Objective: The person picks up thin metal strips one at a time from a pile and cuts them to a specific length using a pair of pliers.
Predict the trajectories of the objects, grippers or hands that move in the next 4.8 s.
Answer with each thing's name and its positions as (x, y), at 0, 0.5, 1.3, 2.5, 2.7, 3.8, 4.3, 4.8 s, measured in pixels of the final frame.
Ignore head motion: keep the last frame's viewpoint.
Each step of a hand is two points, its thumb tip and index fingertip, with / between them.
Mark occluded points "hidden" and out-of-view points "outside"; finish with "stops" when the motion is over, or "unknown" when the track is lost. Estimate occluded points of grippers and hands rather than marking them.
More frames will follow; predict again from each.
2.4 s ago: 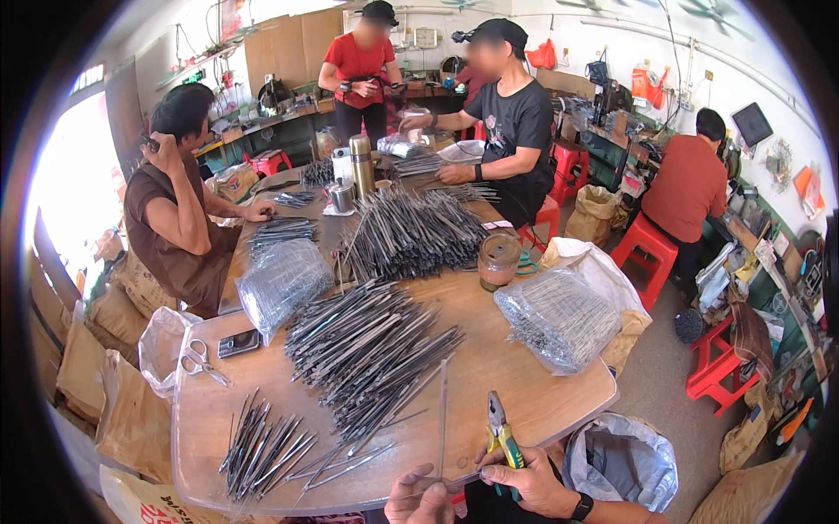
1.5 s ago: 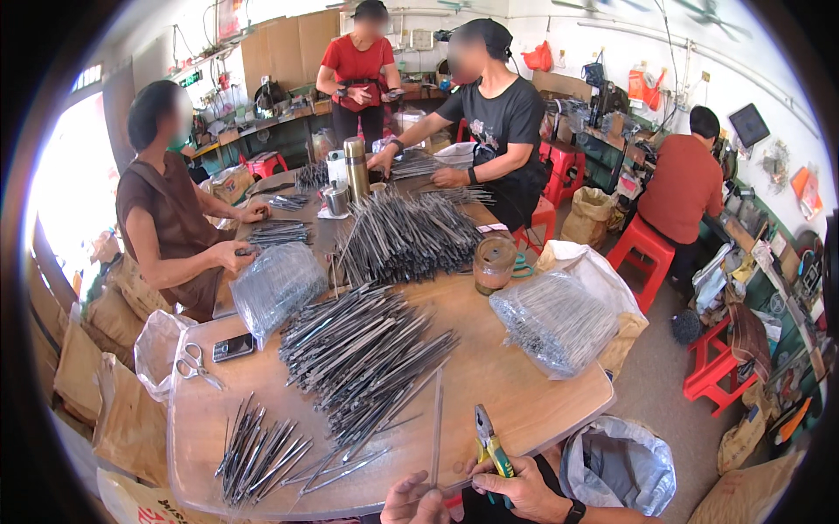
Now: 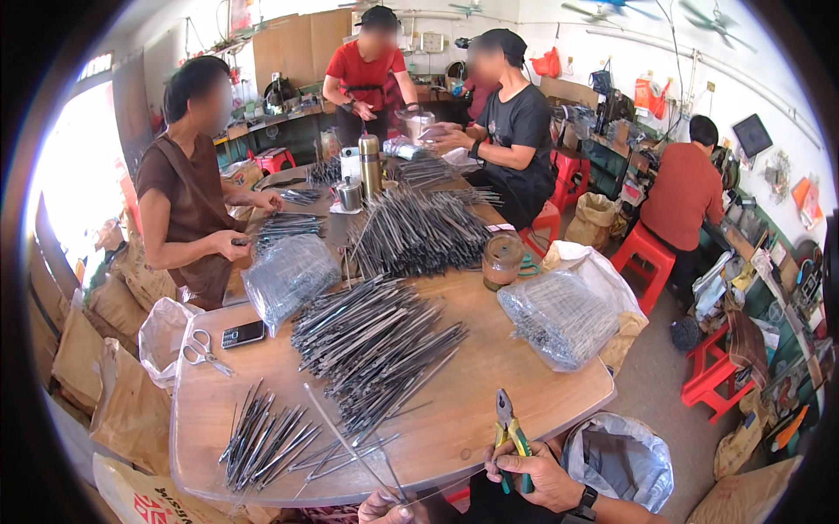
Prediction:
yellow and green pliers: (510, 435) (542, 400) (516, 402) (507, 436) (493, 454) (472, 485) (461, 496) (454, 498)
hinged metal strip: (354, 452) (405, 472) (376, 435) (437, 470) (440, 479) (462, 483) (469, 481) (447, 487)
thin silver wire: (446, 487) (477, 469) (462, 463) (479, 487) (472, 496) (477, 509) (465, 522) outside
left hand: (411, 507)/(410, 500) (447, 507)/(446, 507) (417, 470)/(414, 468) (458, 516)/(456, 514) (458, 520)/(456, 518) outside (459, 513)/(465, 505) (468, 510)/(471, 512)
right hand: (503, 462)/(497, 457) (526, 442)/(526, 434) (511, 429)/(507, 423) (509, 465)/(504, 456) (503, 474)/(498, 464) (507, 488)/(495, 479) (494, 497)/(488, 490) (493, 496)/(482, 485)

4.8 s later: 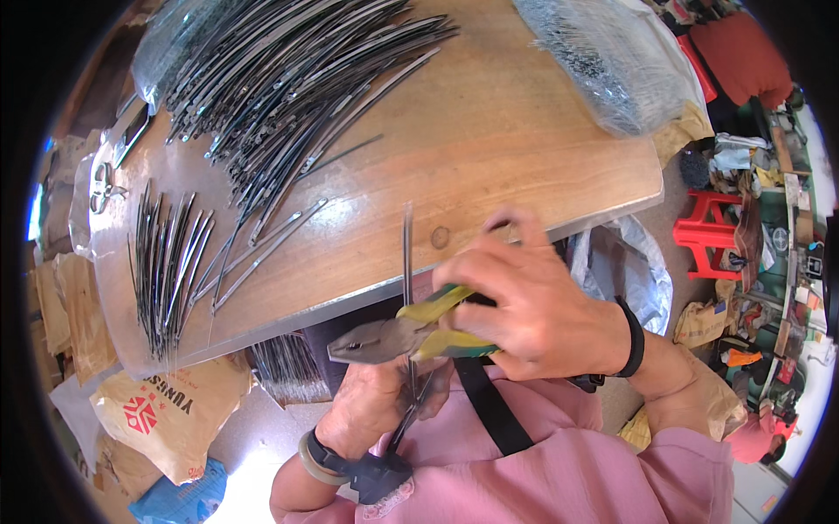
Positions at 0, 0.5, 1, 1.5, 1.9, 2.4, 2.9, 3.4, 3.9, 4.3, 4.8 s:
yellow and green pliers: (419, 334) (491, 322) (453, 313) (446, 298) (455, 309) (526, 137) (498, 164) (495, 168) (545, 50) (525, 59) (522, 72)
hinged metal strip: (409, 301) (448, 357) (433, 326) (279, 272) (293, 272) (245, 260) (272, 302) (192, 237) hidden hidden hidden
hinged metal strip: hidden hidden hidden hidden hidden (353, 139) (353, 139) (353, 139) (353, 139) (342, 202) (345, 205)
hinged metal strip: (266, 255) (266, 255) (266, 255) (266, 255) (266, 255) (273, 258) (293, 308) (206, 245) hidden hidden hidden
thin silver wire: (422, 393) (418, 376) (413, 358) (407, 338) (421, 337) (270, 342) (177, 338) hidden hidden hidden hidden
left hand: (441, 350)/(446, 351) (413, 336)/(403, 336) (384, 309)/(376, 317) (319, 268)/(333, 272) (328, 266)/(340, 272) (241, 316)/(196, 269) (240, 325)/(235, 290) (185, 289)/(169, 268) (299, 270)/(279, 240) (300, 265)/(292, 254) (300, 274)/(302, 260)
right hand: (484, 333)/(468, 315) (495, 371)/(489, 335) (480, 351)/(472, 311) (427, 356)/(444, 333) (456, 351)/(459, 340) (504, 190)/(515, 186) (486, 213)/(497, 199) (491, 218)/(501, 201) (578, 78)/(563, 56) (560, 81)/(556, 68) (563, 96)/(562, 79)

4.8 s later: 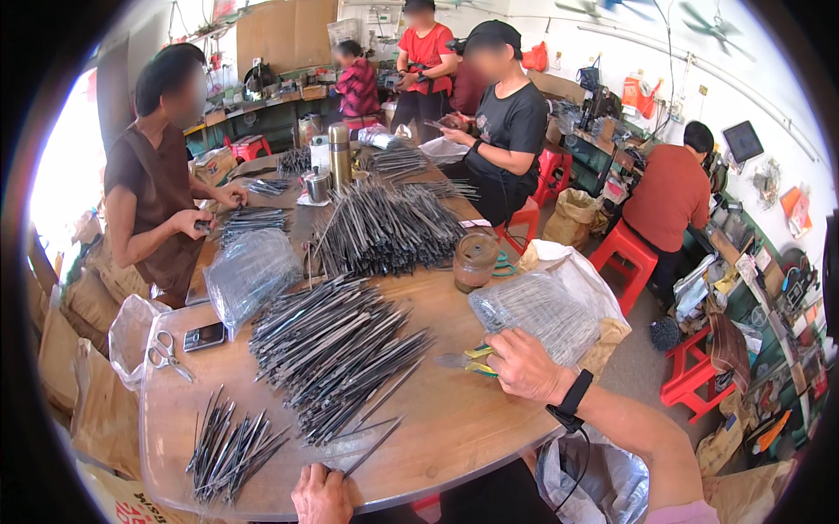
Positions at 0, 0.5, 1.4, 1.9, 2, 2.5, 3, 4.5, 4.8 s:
yellow and green pliers: (475, 362) (463, 367) (503, 336) (557, 353) (557, 365) (525, 427) (455, 435) (413, 508) (419, 503)
hinged metal strip: (371, 449) (366, 454) (370, 468) (345, 438) (325, 477) (374, 496) (366, 467) (392, 485) (394, 490)
thin silver wire: hidden hidden hidden (484, 394) (484, 420) (472, 491) (434, 492) outside hidden
left hand: (342, 484)/(344, 477) (340, 487)/(339, 475) (341, 501)/(344, 508) (357, 507)/(356, 505) (336, 514)/(338, 508) (439, 521)/(441, 516) (419, 522)/(419, 513) outside outside
right hand: (502, 370)/(499, 360) (493, 375)/(489, 369) (524, 356)/(525, 343) (531, 384)/(540, 378) (538, 396)/(537, 393) (504, 469)/(507, 460) (450, 475)/(452, 468) (456, 516)/(440, 508) (448, 515)/(432, 509)

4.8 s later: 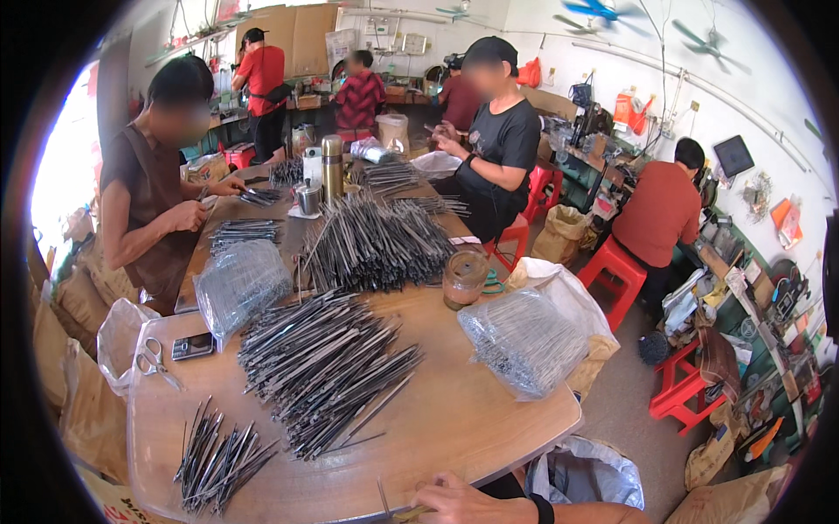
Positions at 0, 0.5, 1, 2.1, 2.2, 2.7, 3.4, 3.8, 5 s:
yellow and green pliers: (409, 515) outside outside (428, 523) (440, 507) (431, 514) (431, 496) (528, 335) (520, 337)
hinged metal strip: (384, 502) (362, 514) (390, 512) outside (315, 489) outside (283, 495) hidden hidden
left hand: outside outside outside outside (367, 508)/(362, 512) (385, 518)/(373, 518) (295, 501)/(290, 503) (349, 442)/(347, 434) (348, 426)/(343, 425)
right hand: outside/(423, 520) outside outside outside/(421, 513) outside/(432, 513) outside/(430, 516) outside/(433, 499) (520, 368)/(521, 360) (528, 354)/(533, 339)

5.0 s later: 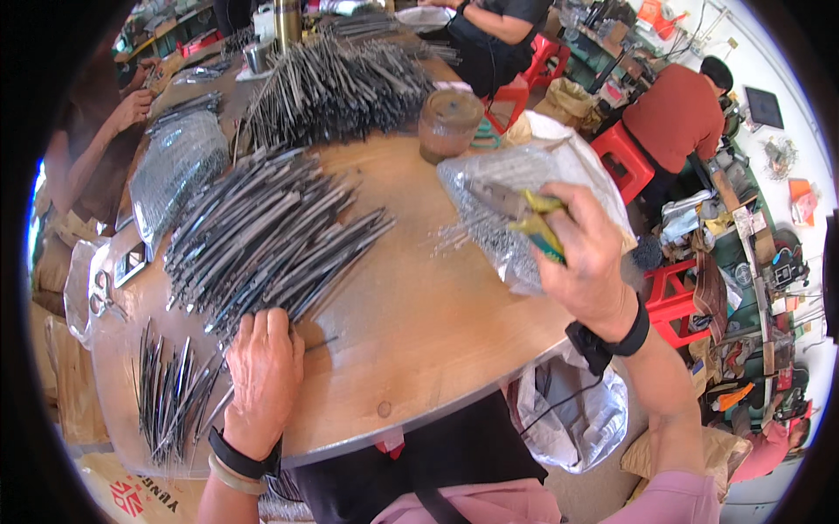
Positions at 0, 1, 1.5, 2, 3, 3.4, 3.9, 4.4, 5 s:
yellow and green pliers: (527, 214) (543, 327) (529, 321) (447, 397) (395, 454) (443, 428) (429, 457) (410, 411) (534, 248)
hinged metal strip: (328, 288) (320, 392) (315, 394) (365, 399) (381, 427) (332, 437) (429, 493) (276, 487) (250, 410)
thin silver wire: hidden (466, 435) (453, 397) (422, 447) (396, 487) hidden hidden hidden hidden
left hand: (290, 336)/(283, 336) (357, 470)/(355, 409) (390, 453)/(388, 439) (401, 472)/(399, 470) (385, 477)/(393, 455) (375, 456)/(387, 456) (378, 468)/(382, 463) (272, 466)/(274, 465) (241, 408)/(238, 399)
right hand: (536, 240)/(547, 219) (535, 371)/(529, 356) (521, 360)/(512, 345) (433, 445)/(433, 433) (449, 452)/(439, 445) (445, 444)/(448, 434) (449, 484)/(433, 456) (430, 436)/(420, 406) (498, 263)/(505, 247)

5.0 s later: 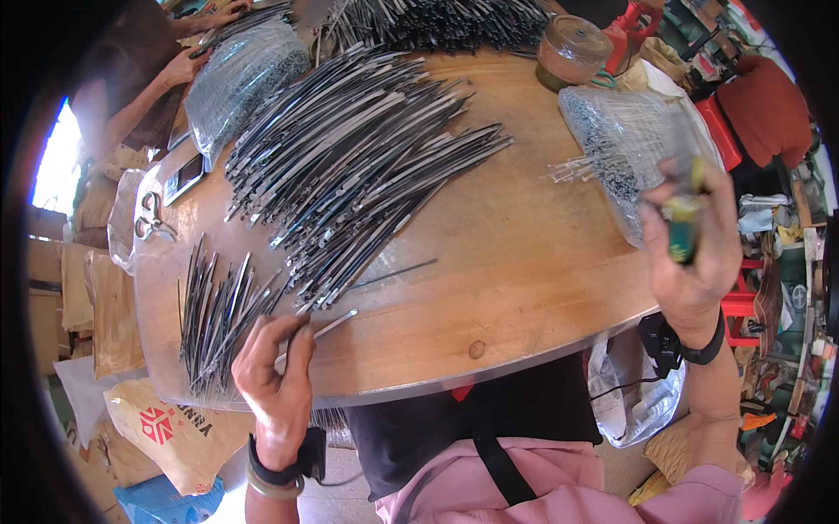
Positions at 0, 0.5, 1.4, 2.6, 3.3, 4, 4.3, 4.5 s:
yellow and green pliers: (683, 196) (714, 177) (652, 290) (475, 395) (519, 399) (463, 367) (527, 148) (547, 129)
hinged metal strip: hidden hidden (420, 346) (461, 421) (495, 417) (376, 422) (308, 331) (310, 330)
thin silver wire: hidden hidden (591, 409) (466, 436) hidden hidden hidden hidden
left hand: (307, 332)/(305, 321) (314, 301)/(314, 292) (461, 431)/(465, 396) (457, 427)/(469, 406) (461, 411)/(460, 405) (346, 396)/(346, 394) (257, 355)/(246, 331) (345, 340)/(345, 323)
right hand: (642, 202)/(655, 187) (708, 203)/(722, 191) (659, 326)/(645, 318) (534, 400)/(521, 388) (532, 430)/(524, 400) (502, 387)/(497, 351) (576, 182)/(560, 159) (606, 178)/(599, 151)

